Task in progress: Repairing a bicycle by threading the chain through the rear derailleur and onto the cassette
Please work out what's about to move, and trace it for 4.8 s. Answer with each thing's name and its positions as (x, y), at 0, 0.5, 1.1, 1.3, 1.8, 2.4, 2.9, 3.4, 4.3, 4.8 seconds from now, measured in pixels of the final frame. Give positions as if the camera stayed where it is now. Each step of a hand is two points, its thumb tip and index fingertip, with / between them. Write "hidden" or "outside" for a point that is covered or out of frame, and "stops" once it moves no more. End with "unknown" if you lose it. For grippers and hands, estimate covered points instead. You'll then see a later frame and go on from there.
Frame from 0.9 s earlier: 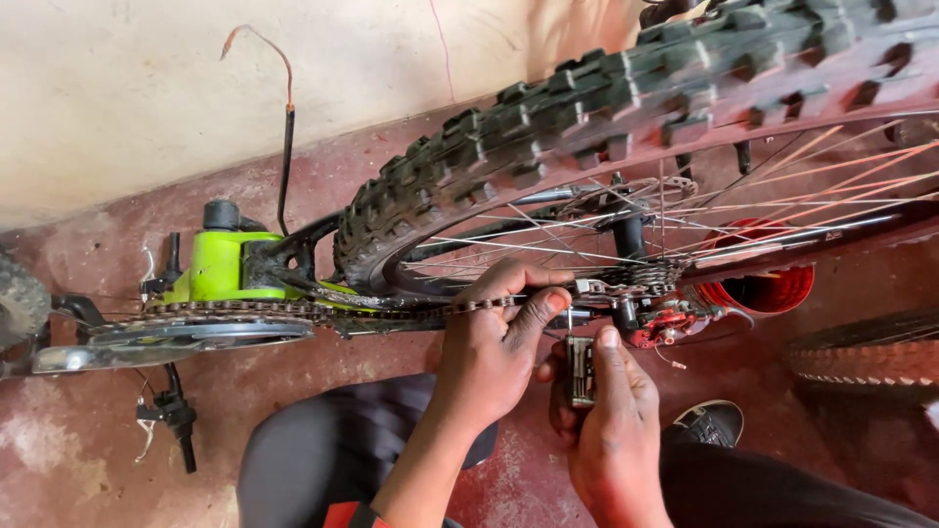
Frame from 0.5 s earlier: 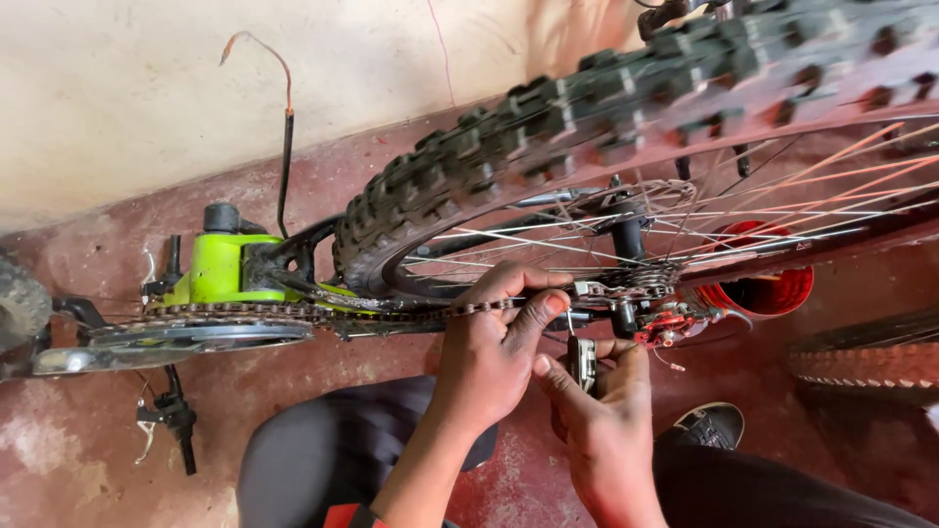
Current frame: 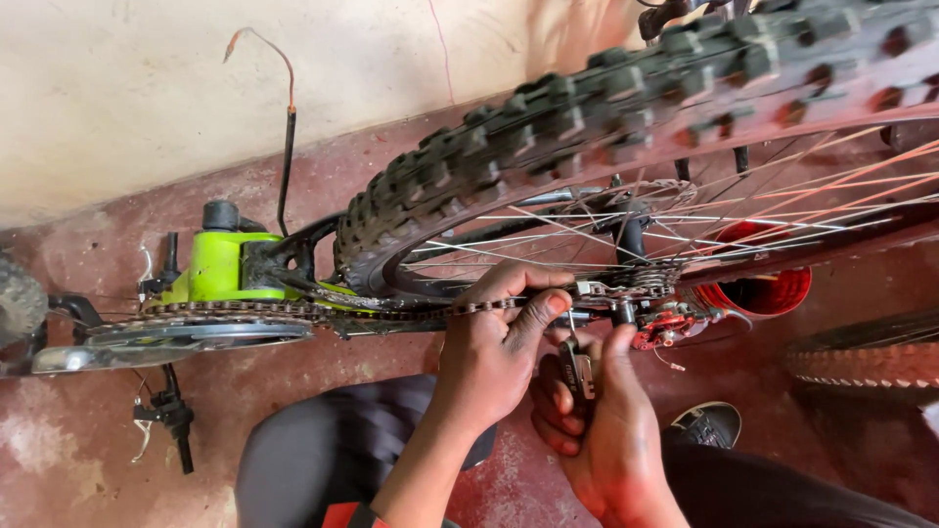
folding bike multi-tool: (580, 373) (579, 365) (582, 358) (561, 366) (585, 359) (577, 366) (556, 370) (572, 365) (584, 361) (584, 351)
right hand: (614, 331)/(566, 354) (616, 336)/(579, 346) (563, 349)/(574, 347) (594, 333)/(555, 359) (566, 352)/(586, 351) (603, 330)/(553, 337) (580, 340)/(547, 370) (552, 359)/(576, 349) (555, 356)/(574, 330) (558, 336)/(569, 348)

